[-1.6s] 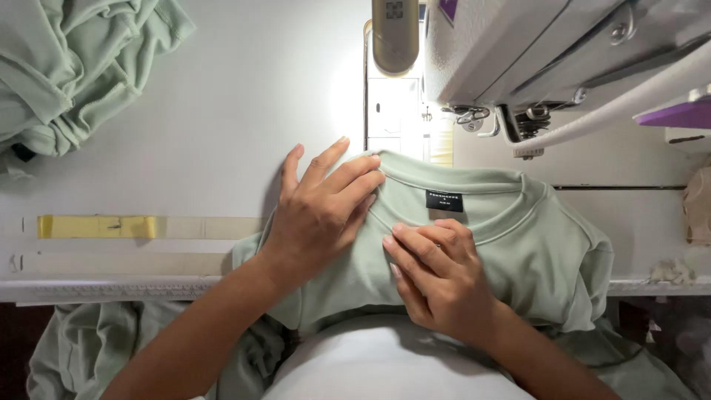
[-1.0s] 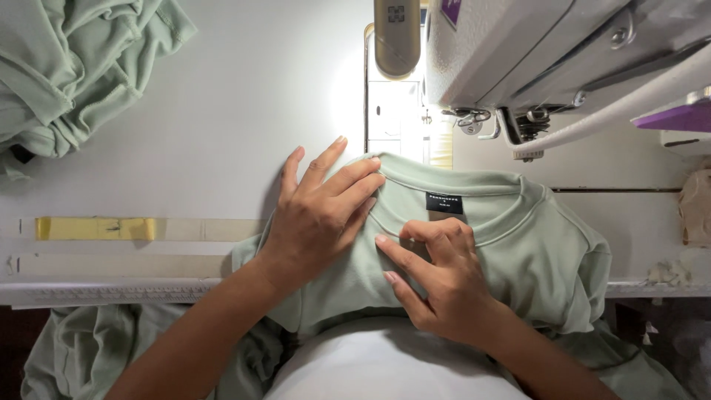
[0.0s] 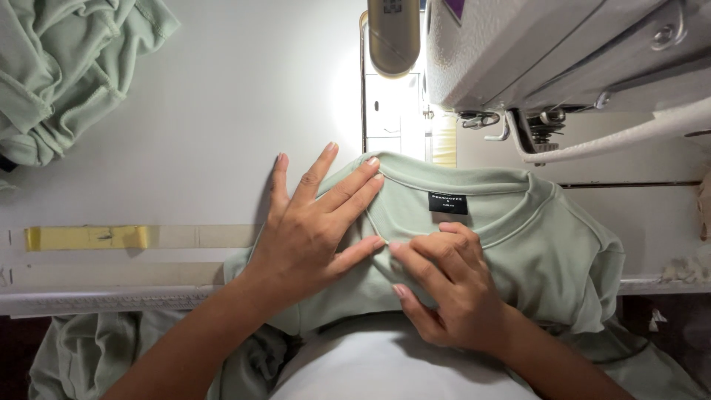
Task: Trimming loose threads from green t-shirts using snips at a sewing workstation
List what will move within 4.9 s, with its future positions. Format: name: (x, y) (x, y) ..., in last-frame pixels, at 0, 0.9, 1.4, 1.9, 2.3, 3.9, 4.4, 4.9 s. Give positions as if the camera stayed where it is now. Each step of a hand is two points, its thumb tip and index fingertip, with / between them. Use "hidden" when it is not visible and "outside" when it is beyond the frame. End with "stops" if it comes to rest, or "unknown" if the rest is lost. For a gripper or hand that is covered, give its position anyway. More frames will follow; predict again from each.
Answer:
light green t-shirt: (444, 263) (427, 281) outside hidden (169, 215) (248, 122) (215, 98) (215, 86)
black thread snips: hidden outside hidden hidden hidden hidden (327, 306) (341, 151)
left hand: (381, 238)/(379, 179) (348, 219)/(339, 183) outside unknown
right hand: (400, 287)/(394, 250) (543, 244)/(586, 201) outside unknown

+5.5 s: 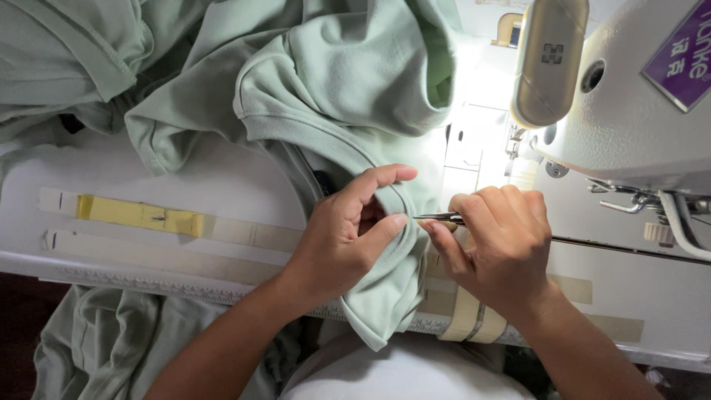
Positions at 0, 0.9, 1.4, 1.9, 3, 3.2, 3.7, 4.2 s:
black thread snips: (450, 218) (447, 222) (444, 225) (446, 224) (444, 226) (442, 226) (446, 234) (442, 228)
left hand: (399, 220)/(414, 178) (399, 221)/(412, 177) (397, 224)/(417, 182) (399, 223)/(416, 187) (396, 228)/(419, 180) (395, 228)/(420, 180) (394, 233)/(412, 166) (393, 233)/(398, 149)
right hand: (429, 217)/(459, 218) (427, 228)/(457, 219) (425, 233)/(449, 219) (429, 233)/(452, 219) (425, 232)/(455, 223) (426, 235)/(451, 223) (429, 245)/(450, 229) (425, 235)/(448, 227)

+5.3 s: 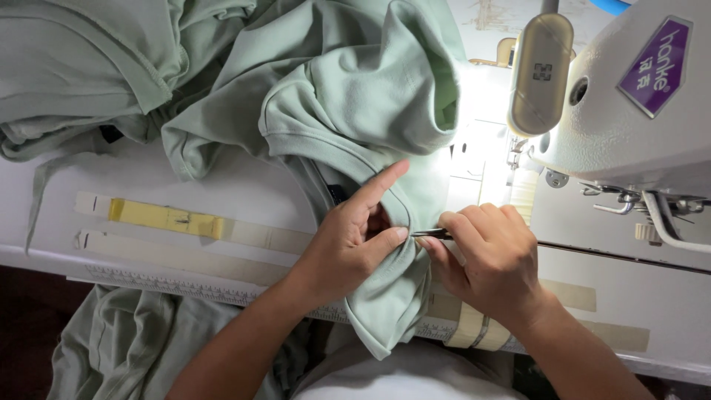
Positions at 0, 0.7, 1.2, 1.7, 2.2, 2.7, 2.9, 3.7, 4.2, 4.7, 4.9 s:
light green t-shirt: (349, 130) (348, 129) (349, 128) (352, 131) (352, 151) (360, 154) (365, 124) (368, 121) stops
black thread snips: (444, 233) (441, 233) (441, 233) (441, 238) (464, 270) (482, 255) (500, 223) (483, 211) stops
left hand: (403, 231)/(408, 162) (398, 226)/(402, 162) (399, 226)/(401, 162) (402, 228)/(409, 170) (390, 266)/(399, 206) (418, 255)/(434, 235) (442, 219)/(451, 199) (434, 199)/(439, 168) stops
right hand: (426, 240)/(445, 231) (425, 240)/(445, 234) (422, 240)/(448, 238) (427, 246)/(442, 237) (419, 265)/(417, 268) (435, 246)/(442, 259) (463, 212)/(472, 222) (460, 214)/(489, 206) (459, 216)/(488, 208) (457, 214)/(480, 210) (457, 215)/(478, 210)

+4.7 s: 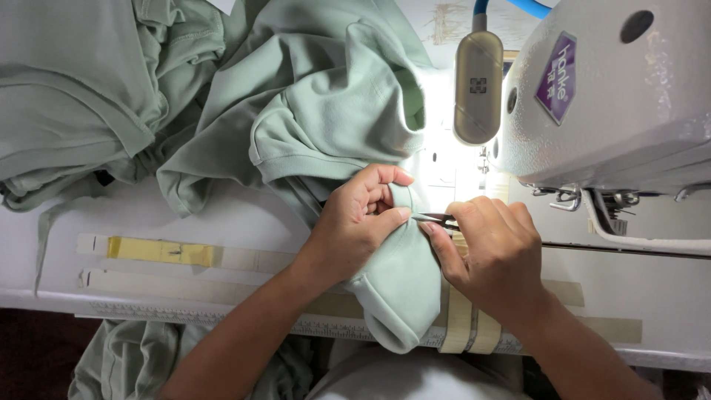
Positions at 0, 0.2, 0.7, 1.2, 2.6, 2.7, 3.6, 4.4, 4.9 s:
black thread snips: (448, 221) (448, 220) (447, 223) (440, 231) (437, 236) (444, 230) (447, 219) stops
left hand: (405, 212)/(409, 181) (405, 212)/(408, 181) (405, 215)/(408, 183) (394, 220)/(401, 178) (397, 220)/(404, 172) (394, 221)/(405, 176) (397, 216)/(408, 199) (399, 217)/(410, 197) (403, 221)/(416, 197)
right hand: (427, 224)/(450, 217) (427, 225)/(448, 218) (428, 227)/(448, 220) (423, 235)/(441, 228) (424, 238)/(438, 237) (428, 235)/(443, 229) (427, 223)/(448, 216) stops

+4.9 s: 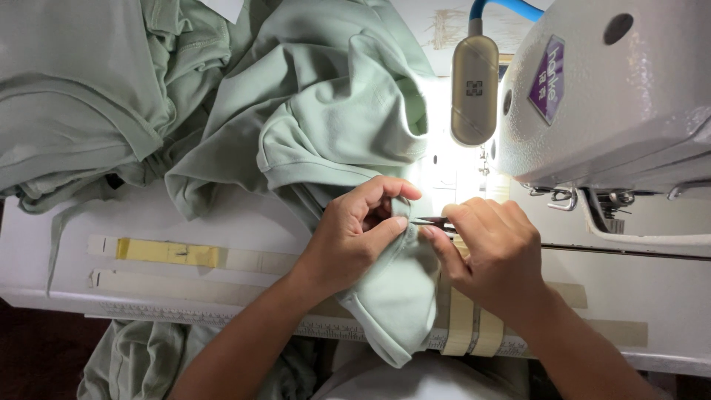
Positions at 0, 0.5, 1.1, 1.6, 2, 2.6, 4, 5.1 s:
light green t-shirt: (341, 147) (341, 146) (339, 152) (342, 152) (343, 151) (344, 154) (354, 152) (358, 150)
black thread snips: (443, 223) (459, 233) (449, 222) (452, 223) (449, 225) (452, 246) (455, 204) (454, 207)
left hand: (402, 221)/(414, 198) (407, 227)/(418, 193) (405, 222)/(409, 201) (403, 219)/(407, 195) (402, 221)/(409, 197) (407, 242)/(420, 209) (413, 194)/(421, 172) (412, 203)/(421, 180)
right hand: (427, 228)/(445, 219) (425, 226)/(432, 239) (422, 234)/(430, 218) (426, 228)/(450, 217) (427, 229)/(452, 216) (421, 241)/(431, 255) (438, 207)/(461, 199) (439, 212)/(461, 203)

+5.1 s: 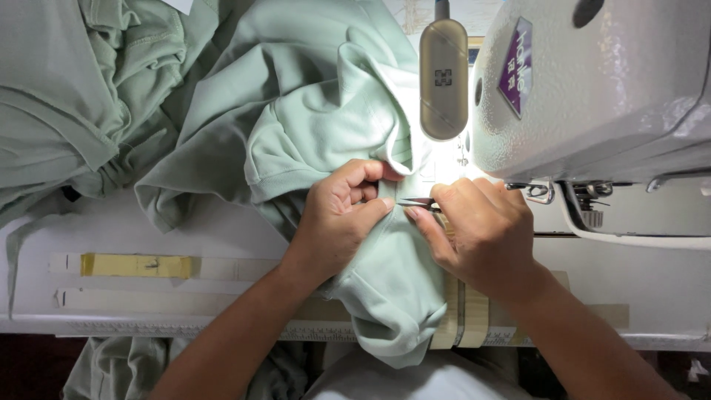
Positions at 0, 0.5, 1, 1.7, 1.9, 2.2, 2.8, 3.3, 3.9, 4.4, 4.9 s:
black thread snips: (431, 204) (434, 206) (433, 207) (439, 209) (436, 208) (433, 209) (426, 215) (455, 227) (454, 228) (436, 213) (439, 208)
left hand: (387, 203)/(396, 178) (392, 201)/(398, 175) (390, 205)/(398, 178) (386, 207)/(393, 177) (386, 209)/(392, 178) (388, 209)/(394, 178) (392, 210)/(397, 178) (396, 213)/(406, 175) (400, 213)/(410, 199) (392, 205)/(400, 189) (391, 205)/(398, 188)
right hand: (416, 210)/(438, 200) (420, 212)/(437, 204) (417, 212)/(443, 207) (422, 213)/(436, 208) (421, 213)/(436, 206) (418, 213)/(436, 207) (413, 220)/(429, 211) (421, 221)/(433, 240) (422, 217)/(426, 239) (415, 219)/(439, 205) (418, 214)/(444, 201)

